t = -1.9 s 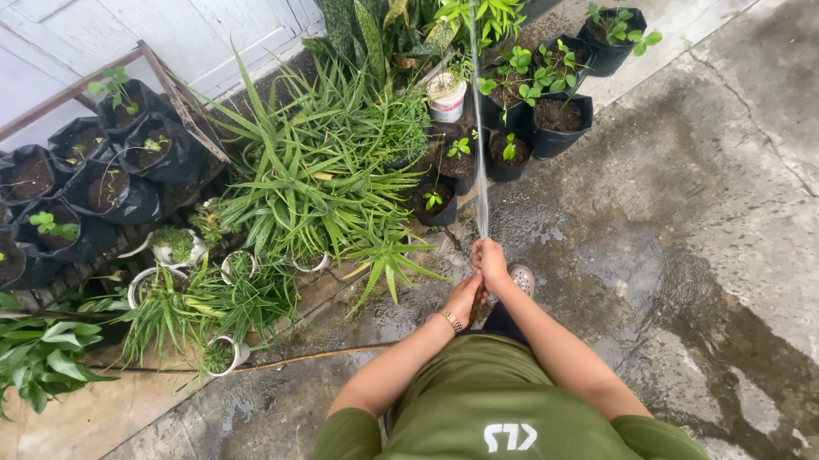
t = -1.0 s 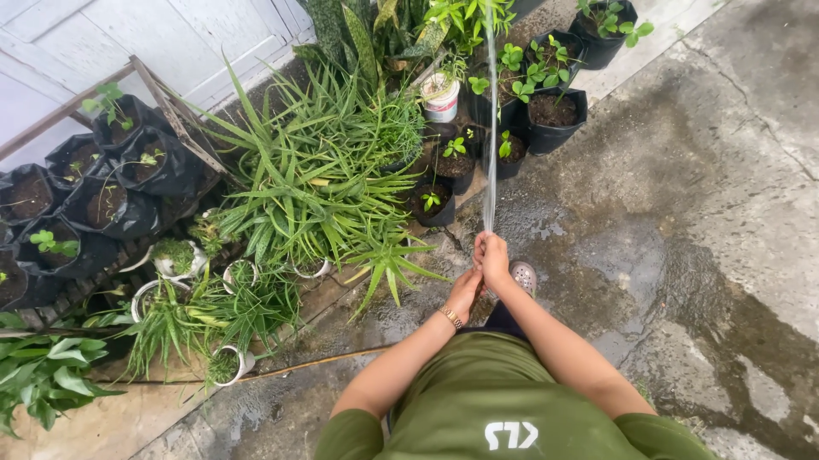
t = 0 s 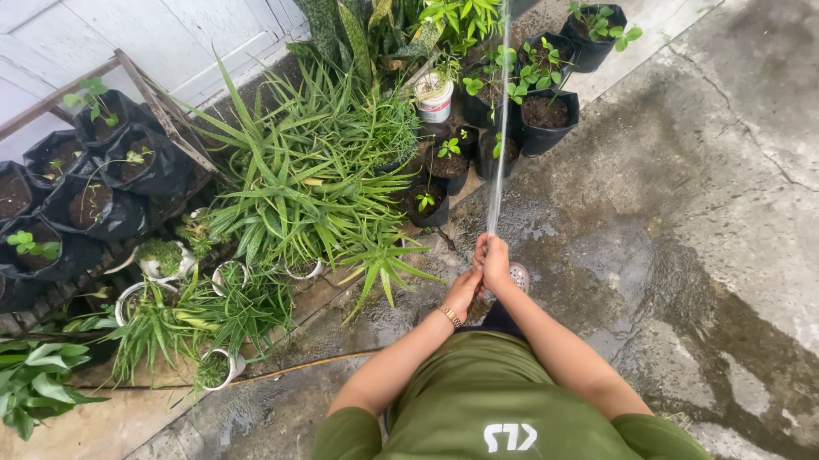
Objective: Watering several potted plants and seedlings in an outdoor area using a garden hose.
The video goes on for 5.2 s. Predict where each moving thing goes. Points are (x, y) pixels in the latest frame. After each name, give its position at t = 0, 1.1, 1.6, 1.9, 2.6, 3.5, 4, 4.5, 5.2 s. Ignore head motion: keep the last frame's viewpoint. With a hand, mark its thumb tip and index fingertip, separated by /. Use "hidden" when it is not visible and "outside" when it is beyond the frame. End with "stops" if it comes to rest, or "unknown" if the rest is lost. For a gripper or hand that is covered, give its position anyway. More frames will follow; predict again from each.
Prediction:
orange garden hose: (480, 294) (479, 297) (478, 297) (479, 297) (491, 290) (579, 236) (550, 231) (562, 233) (581, 243)
left hand: (480, 266)/(487, 276) (480, 268)/(486, 278) (480, 267)/(485, 278) (480, 268)/(487, 279) (492, 262)/(499, 274) (571, 216)/(579, 224) outside/(808, 223) outside outside
right hand: (489, 236)/(479, 244) (486, 238)/(477, 247) (487, 239)/(478, 247) (487, 240)/(478, 249) (493, 236)/(485, 246) (565, 184)/(561, 193) (561, 160)/(552, 171) (570, 169)/(564, 178) (588, 181)/(582, 192)

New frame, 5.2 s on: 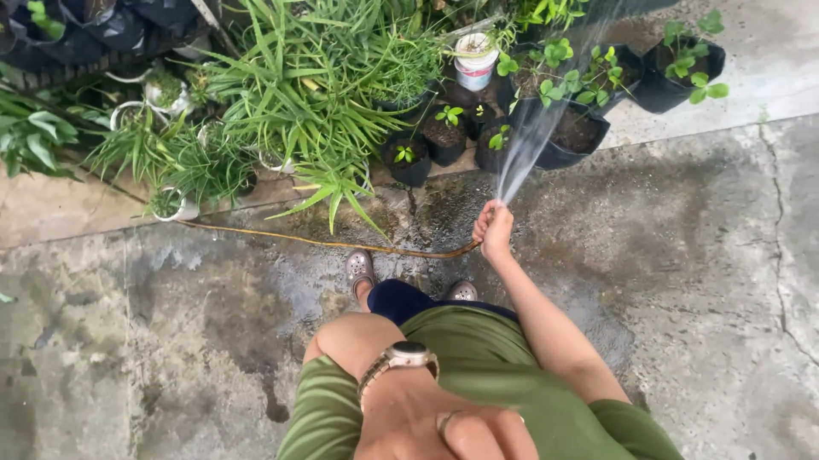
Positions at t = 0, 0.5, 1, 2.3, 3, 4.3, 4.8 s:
orange garden hose: (458, 252) (459, 251) (441, 250) (409, 276) (415, 296) (384, 289) (382, 290)
left hand: (498, 403)/(479, 402) outside/(416, 457) outside (416, 276)/(417, 286) (428, 296)/(423, 306) (410, 283)/(400, 293) (407, 284)/(400, 293)
right hand: (499, 203)/(487, 209) (500, 208)/(488, 213) (498, 205)/(482, 211) (430, 228)/(420, 234) (450, 260)/(440, 266) (431, 256)/(422, 259) (428, 254)/(417, 258)

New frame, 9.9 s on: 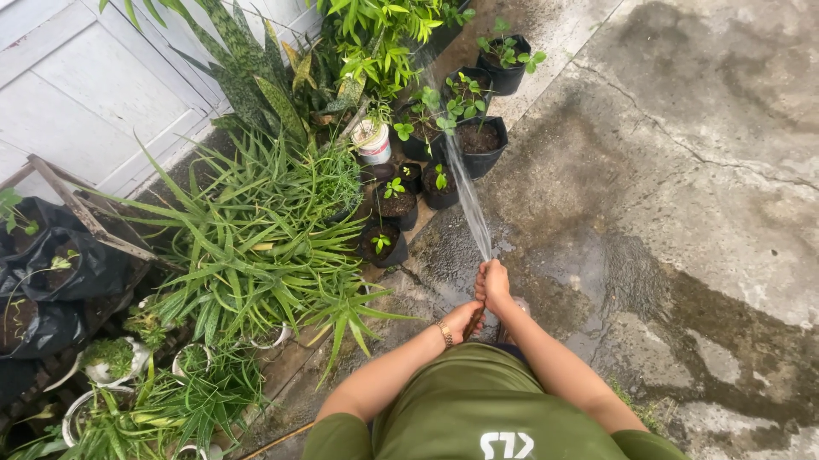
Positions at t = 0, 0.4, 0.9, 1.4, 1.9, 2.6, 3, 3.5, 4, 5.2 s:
orange garden hose: (475, 319) (476, 320) (478, 319) (479, 320) (479, 320) (481, 316) (482, 313) (481, 313) (488, 298) (495, 294)
right hand: (487, 264)/(484, 270) (489, 265)/(485, 271) (494, 265)/(489, 272) (499, 266)/(493, 272) (502, 266)/(496, 272) (503, 264)/(497, 271) (509, 263)/(501, 271) (506, 264)/(499, 270) (513, 253)/(504, 261) (523, 250)/(514, 258)

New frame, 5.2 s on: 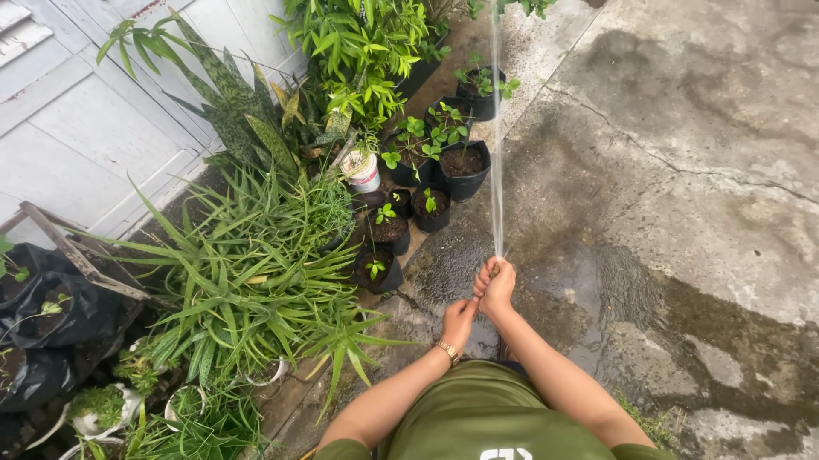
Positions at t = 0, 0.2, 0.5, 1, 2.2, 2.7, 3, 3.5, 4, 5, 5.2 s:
right hand: (500, 258)/(491, 266) (501, 259)/(494, 265) (504, 260)/(497, 266) (507, 261)/(500, 268) (509, 264)/(502, 270) (506, 269)/(498, 272) (504, 271)/(497, 274) (505, 272)/(499, 276) stops

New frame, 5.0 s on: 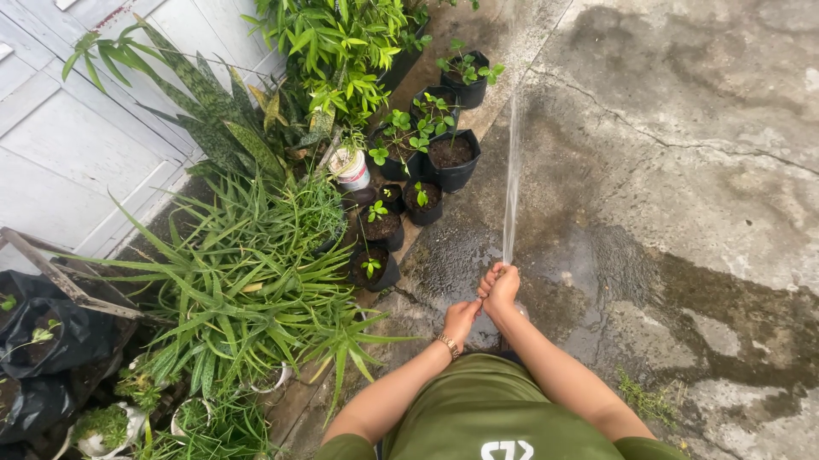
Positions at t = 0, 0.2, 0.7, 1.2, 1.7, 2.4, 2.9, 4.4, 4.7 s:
right hand: (504, 264)/(497, 267) (504, 265)/(498, 268) (504, 265)/(497, 268) (494, 261)/(486, 264) (489, 261)/(483, 265) (486, 262)/(480, 267) (487, 259)/(482, 265) (493, 254)/(486, 258) (495, 268)/(488, 272)

